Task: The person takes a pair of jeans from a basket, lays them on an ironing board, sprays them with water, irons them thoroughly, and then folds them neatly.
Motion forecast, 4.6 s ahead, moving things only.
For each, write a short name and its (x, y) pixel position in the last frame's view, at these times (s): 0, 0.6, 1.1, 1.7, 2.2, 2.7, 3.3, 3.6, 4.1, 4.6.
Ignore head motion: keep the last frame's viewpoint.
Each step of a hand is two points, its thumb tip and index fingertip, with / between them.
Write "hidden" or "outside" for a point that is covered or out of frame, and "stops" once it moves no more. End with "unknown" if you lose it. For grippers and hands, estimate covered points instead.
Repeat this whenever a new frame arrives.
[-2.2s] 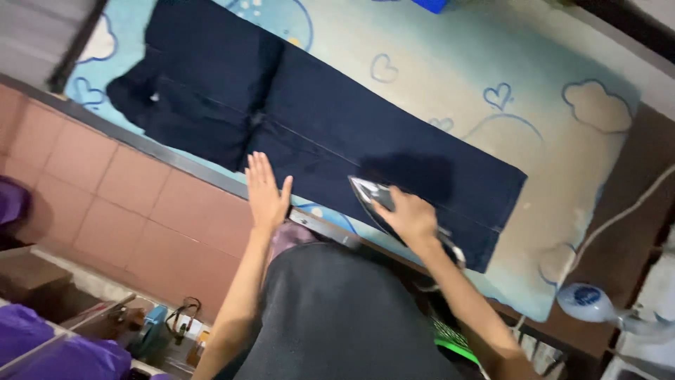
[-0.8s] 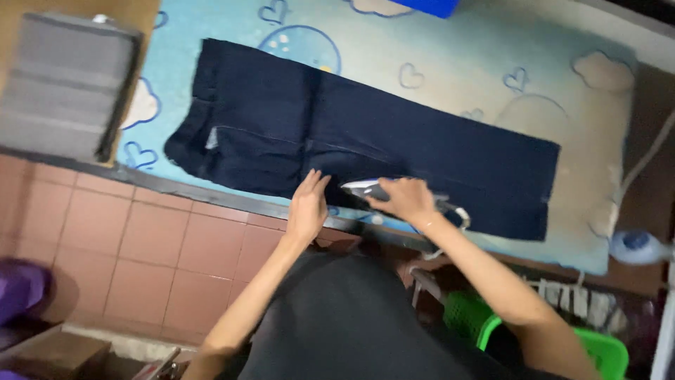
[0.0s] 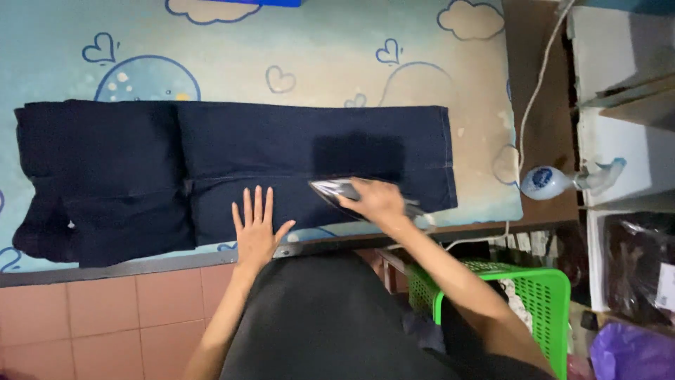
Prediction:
clothes iron: (361, 198) (379, 194) (246, 213) (251, 211) (191, 236) (284, 204) (237, 120) (257, 154) (287, 148) (413, 150)
left hand: (294, 223)/(273, 190) (241, 221)/(234, 208) (141, 236)/(140, 231) (179, 243)/(178, 241) (151, 202)/(155, 193) (177, 248)/(175, 238) (251, 213)/(215, 197) (248, 215)/(210, 200) (261, 179)/(245, 162) (302, 170)/(288, 148)
right hand: (339, 200)/(354, 185) (359, 202)/(375, 185) (222, 223)/(235, 204) (230, 225)/(238, 202) (162, 254)/(176, 229) (259, 212)/(278, 190) (202, 126)/(222, 110) (235, 168)/(251, 151) (264, 138)/(284, 134) (408, 126)/(422, 135)

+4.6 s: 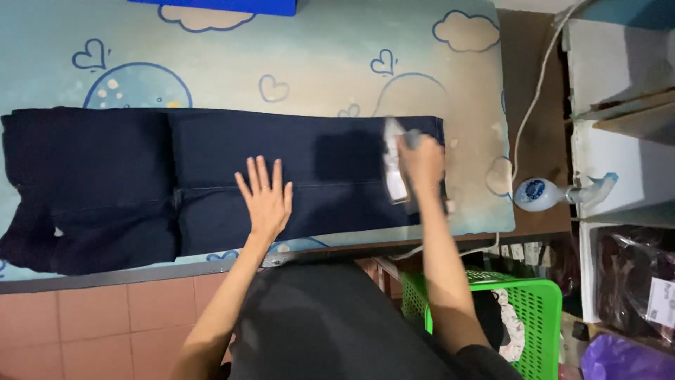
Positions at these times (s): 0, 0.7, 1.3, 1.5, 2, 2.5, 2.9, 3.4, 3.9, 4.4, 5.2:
dark blue jeans: (216, 179) (216, 179) (216, 179) (204, 150) (202, 192) (194, 197) (189, 197) (140, 196) (209, 183) (216, 189) (241, 182)
clothes iron: (404, 164) (372, 168) (210, 150) (226, 183) (202, 163) (121, 134) (125, 152) (139, 144) (103, 125) (118, 125) (307, 160)
left hand: (292, 183)/(278, 161) (291, 187)/(283, 163) (147, 159)/(152, 140) (154, 128)/(158, 110) (124, 207)/(105, 197) (129, 223)/(127, 224) (123, 227)/(121, 227) (5, 127)/outside (79, 182)/(71, 165) (67, 164)/(67, 154) (257, 160)/(248, 140)
right hand: (400, 139)/(414, 149) (356, 153)/(378, 156) (168, 151)/(196, 141) (196, 190)/(212, 172) (158, 169)/(188, 158) (69, 132)/(109, 121) (68, 148)/(106, 138) (108, 153)/(111, 140) (51, 125)/(86, 113) (70, 123)/(104, 112) (284, 144)/(308, 144)

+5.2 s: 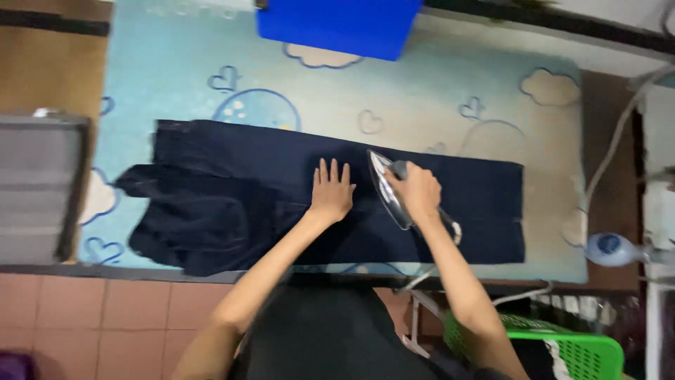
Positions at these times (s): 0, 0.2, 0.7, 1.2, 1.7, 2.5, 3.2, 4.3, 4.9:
clothes iron: (399, 190) (456, 189) (472, 212) (518, 214) (575, 191) (561, 194) stops
left hand: (354, 186)/(346, 166) (377, 180)/(368, 155) (411, 185)/(399, 162) (443, 196)/(435, 169) (448, 222)/(446, 195) (331, 247)/(308, 234) (193, 237)/(186, 227) (258, 218)/(255, 206) (191, 221)/(185, 225)
right hand: (385, 174)/(403, 176) (458, 171)/(472, 179) (478, 196)/(488, 204) (534, 196)/(540, 208) (600, 202)/(594, 200) (315, 241)/(304, 224) (278, 135)/(274, 128) (353, 192)/(366, 172) (280, 188)/(279, 173)

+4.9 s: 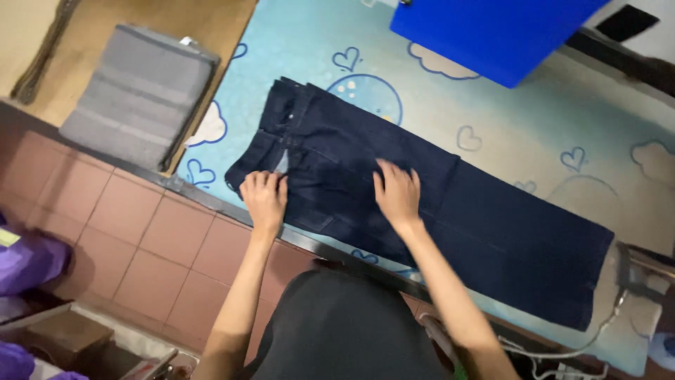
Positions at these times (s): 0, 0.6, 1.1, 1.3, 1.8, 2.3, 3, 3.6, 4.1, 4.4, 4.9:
dark blue jeans: (411, 206) (387, 201) (395, 195) (399, 198) (410, 198) (399, 198) (403, 209) (417, 207) (410, 204) stops
left hand: (284, 177)/(279, 179) (264, 175)/(267, 161) (273, 167)/(258, 176) (287, 166)/(272, 156) (522, 271)/(563, 265) (527, 227)/(535, 220) (585, 216)/(583, 205) (611, 240)/(614, 229) (511, 228)/(516, 198) (533, 245)/(537, 216) (588, 324)/(606, 281)
right hand: (373, 174)/(376, 161) (309, 90)/(314, 90) (314, 84)/(315, 82) (330, 83)/(333, 78) (547, 168)/(556, 154) (589, 223)/(613, 220) (591, 309)/(584, 314) (588, 316)/(602, 314) (564, 236)/(601, 225) (554, 263)/(582, 250) (627, 347)/(664, 347)

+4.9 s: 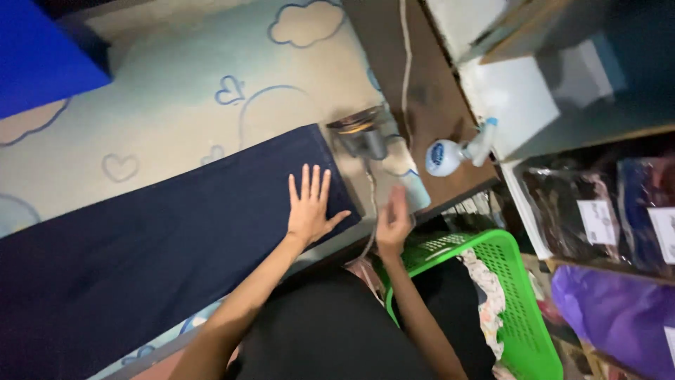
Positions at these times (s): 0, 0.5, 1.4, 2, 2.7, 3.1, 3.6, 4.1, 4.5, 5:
spray bottle: (457, 154) (454, 154) (325, 259) (166, 326) (222, 301) (314, 271) (444, 195) (447, 150) stops
left hand: (350, 215)/(329, 172) (311, 220)/(304, 191) (150, 317)/(118, 301) (108, 373)/(78, 359) (83, 358)/(85, 351) (222, 260)/(212, 239) (340, 213)/(327, 180) (343, 216)/(327, 177) (292, 212)/(292, 197) outside
right hand: (383, 206)/(399, 185) (456, 141)/(488, 138) (293, 229)/(294, 228) (77, 332)/(93, 335) (153, 284)/(159, 288) (284, 236)/(282, 249) (454, 171)/(457, 161) (459, 130)/(476, 116) (415, 177)/(437, 180) (103, 237)/(93, 232)

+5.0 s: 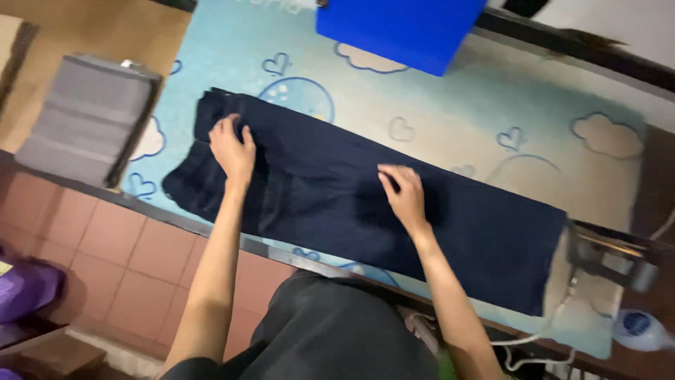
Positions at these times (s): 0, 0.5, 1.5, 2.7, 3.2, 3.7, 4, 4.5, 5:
dark blue jeans: (359, 201) (354, 196) (336, 187) stops
clothes iron: (614, 256) (614, 256) (614, 256) (474, 230) (533, 241) (531, 240) (531, 281) (499, 218) (519, 243)
left hand: (245, 128)/(237, 117) (211, 98)/(202, 99) (325, 179)/(324, 145) (386, 202)/(388, 179) (380, 197)/(385, 175) stops
right hand: (379, 175)/(377, 168) (331, 125)/(337, 128) (475, 225)/(497, 210) (474, 215)/(492, 225) (543, 218)/(552, 236) (542, 221)/(545, 239) (537, 266)/(539, 290) (507, 197)/(516, 214) (528, 225)/(536, 243)

